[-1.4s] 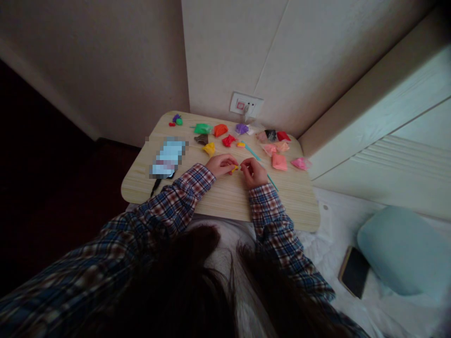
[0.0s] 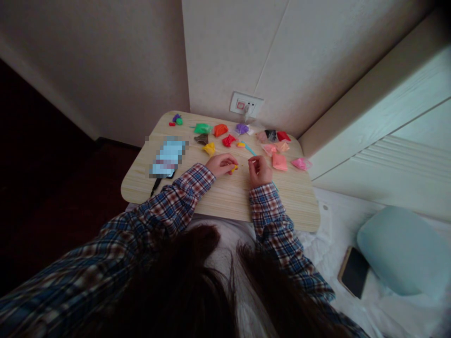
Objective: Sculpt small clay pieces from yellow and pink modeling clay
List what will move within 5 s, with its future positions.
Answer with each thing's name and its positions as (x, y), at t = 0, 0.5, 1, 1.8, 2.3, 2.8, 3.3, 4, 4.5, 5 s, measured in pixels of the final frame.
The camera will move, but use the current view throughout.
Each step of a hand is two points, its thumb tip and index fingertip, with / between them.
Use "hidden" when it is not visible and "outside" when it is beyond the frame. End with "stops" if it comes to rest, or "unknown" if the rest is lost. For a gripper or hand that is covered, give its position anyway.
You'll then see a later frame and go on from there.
small yellow clay piece: (235, 168) (234, 166) (228, 158) (229, 160) stops
left hand: (238, 164)/(238, 165) (237, 161)/(237, 162) (231, 154)/(231, 155) (232, 156)/(232, 157) stops

